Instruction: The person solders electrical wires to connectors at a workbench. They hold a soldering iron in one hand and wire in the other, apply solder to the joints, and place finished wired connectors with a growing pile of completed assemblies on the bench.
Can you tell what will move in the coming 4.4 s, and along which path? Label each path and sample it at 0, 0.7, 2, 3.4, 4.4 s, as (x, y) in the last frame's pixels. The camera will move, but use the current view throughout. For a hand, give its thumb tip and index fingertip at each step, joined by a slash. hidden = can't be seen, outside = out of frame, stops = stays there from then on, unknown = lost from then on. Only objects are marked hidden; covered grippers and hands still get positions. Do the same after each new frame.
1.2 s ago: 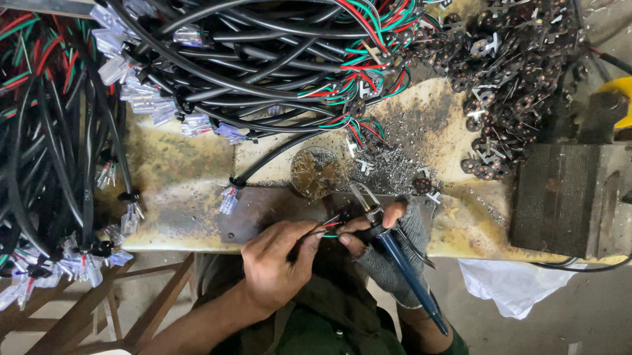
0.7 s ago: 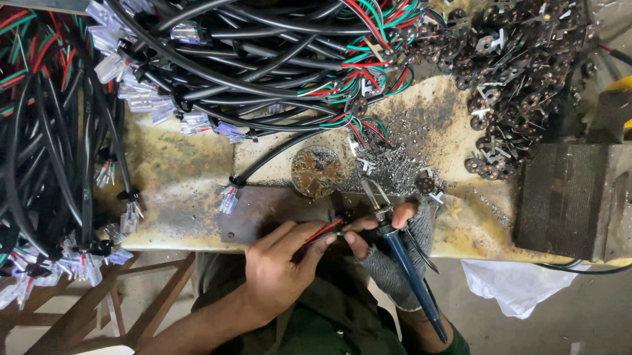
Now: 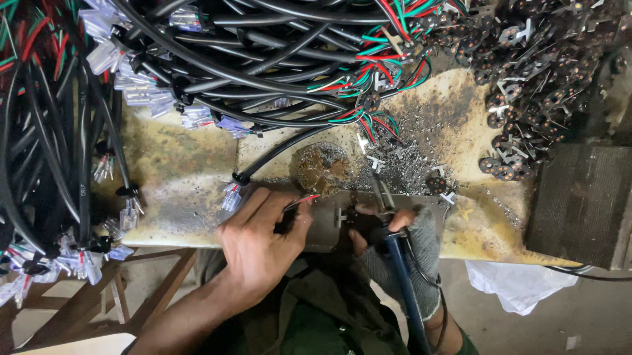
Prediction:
blue-handled soldering iron: (398, 258) (393, 271) (405, 302) (402, 297) (385, 278)
black cable with red and green wires: (294, 205) (313, 238) (317, 237) (319, 238) (314, 240)
small round black connector: (348, 217) (333, 226) stops
left hand: (300, 206)/(295, 199) (329, 236)/(320, 236) (329, 239)/(319, 230) (332, 241)/(318, 235) (328, 244)/(329, 227)
right hand: (354, 241)/(383, 231) (356, 250)/(391, 229) (385, 264)/(389, 263) (379, 263)/(399, 255) (367, 246)/(354, 234)

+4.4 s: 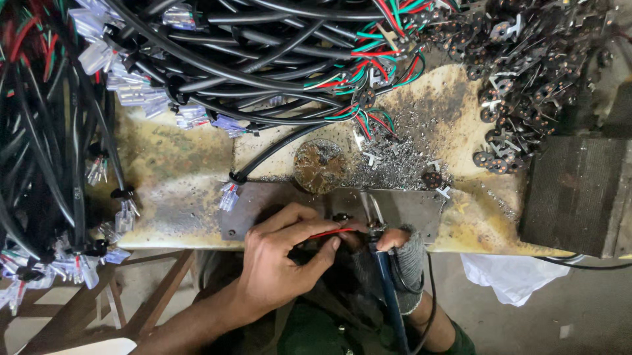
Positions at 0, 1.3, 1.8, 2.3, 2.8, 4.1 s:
blue-handled soldering iron: (386, 273) (395, 263) (372, 262) (379, 263) (402, 293) (397, 307)
black cable with red and green wires: (316, 237) (300, 207) (329, 232) (323, 230) (321, 235) (319, 233)
small round black connector: (341, 219) (326, 204) (337, 223) stops
left hand: (331, 240)/(331, 223) (311, 200)/(301, 207) (331, 233)/(325, 231) (330, 234)/(323, 231) (334, 233)/(321, 234) (331, 233)/(318, 233)
right hand: (368, 242)/(354, 231) (351, 233)/(387, 229) (335, 242)/(365, 230) (340, 253)/(365, 233) (377, 258)/(385, 255) (368, 266)/(377, 260)

